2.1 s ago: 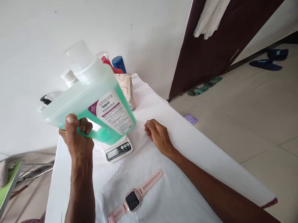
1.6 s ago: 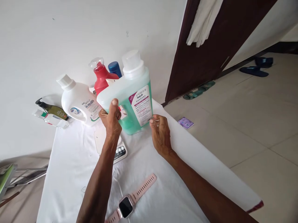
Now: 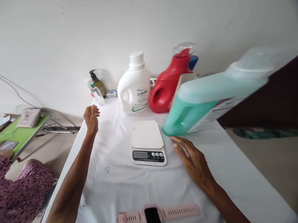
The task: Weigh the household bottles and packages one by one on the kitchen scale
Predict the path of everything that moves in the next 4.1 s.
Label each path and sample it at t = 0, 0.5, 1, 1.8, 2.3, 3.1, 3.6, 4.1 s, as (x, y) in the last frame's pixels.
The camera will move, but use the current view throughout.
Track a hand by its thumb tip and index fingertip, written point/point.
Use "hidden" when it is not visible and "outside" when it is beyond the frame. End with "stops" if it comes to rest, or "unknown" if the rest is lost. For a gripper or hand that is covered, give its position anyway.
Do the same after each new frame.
small clear bottle with white cap: (97, 94) (95, 93) (94, 94) (137, 119) (142, 120) stops
left hand: (94, 104)/(96, 108) (101, 96)/(92, 95) (101, 97)/(93, 99) (148, 127)/(138, 118) (131, 120)/(132, 114) (119, 116)/(122, 121) (122, 118)/(122, 121) (127, 111)/(120, 109)
right hand: (174, 143)/(169, 138) (162, 148)/(158, 142) (157, 148)/(155, 140) (166, 141)/(161, 146) (167, 140)/(161, 145) (165, 133)/(160, 145) stops

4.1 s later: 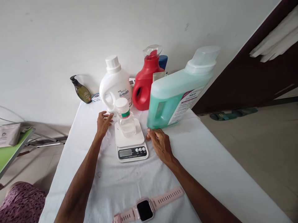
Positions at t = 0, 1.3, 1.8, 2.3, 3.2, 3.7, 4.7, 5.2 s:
small clear bottle with white cap: (126, 120) (126, 120) (126, 120) (126, 120) (111, 95) (126, 97) stops
white detergent jug: (115, 85) hidden (112, 82) (111, 81) stops

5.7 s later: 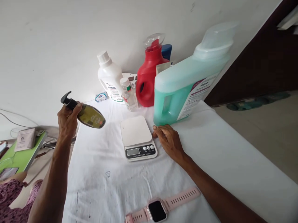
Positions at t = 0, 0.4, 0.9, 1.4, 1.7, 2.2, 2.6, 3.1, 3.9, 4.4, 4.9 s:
olive-green pump bottle: (88, 115) (127, 121) (131, 120) (127, 117) (127, 117) (127, 117) (127, 117) (111, 110) (117, 100) stops
left hand: (81, 104)/(81, 105) (125, 108)/(122, 106) (120, 112)/(120, 105) (108, 125)/(112, 127) (109, 125)/(113, 127) (111, 126)/(113, 128) (130, 131)/(116, 118) (121, 118)/(111, 115) (124, 107)/(116, 105) (106, 100)/(94, 97) (108, 99)/(97, 97)

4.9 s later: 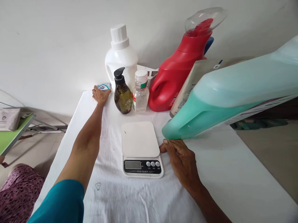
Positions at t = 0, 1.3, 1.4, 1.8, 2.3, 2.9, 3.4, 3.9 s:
blue and white soap box: (103, 88) (137, 144) (137, 144) (137, 144) (137, 144) (137, 144) (137, 144) (140, 141)
left hand: (110, 91)/(97, 86) (120, 142)/(113, 126) (108, 136)/(110, 128) (112, 135)/(112, 132) (115, 136)/(113, 131) (116, 137)/(115, 132) (116, 137)/(115, 133) (150, 152)/(133, 125)

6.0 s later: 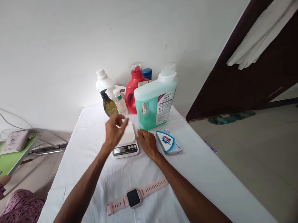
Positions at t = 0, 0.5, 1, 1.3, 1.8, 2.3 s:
olive-green pump bottle: (109, 106) (111, 106) (102, 109) (115, 119) (117, 121) (118, 121)
left hand: (129, 119)/(125, 120) (116, 109)/(110, 107) (109, 112)/(104, 110) (122, 123)/(116, 120) (112, 124)/(113, 120) (101, 128)/(109, 131)

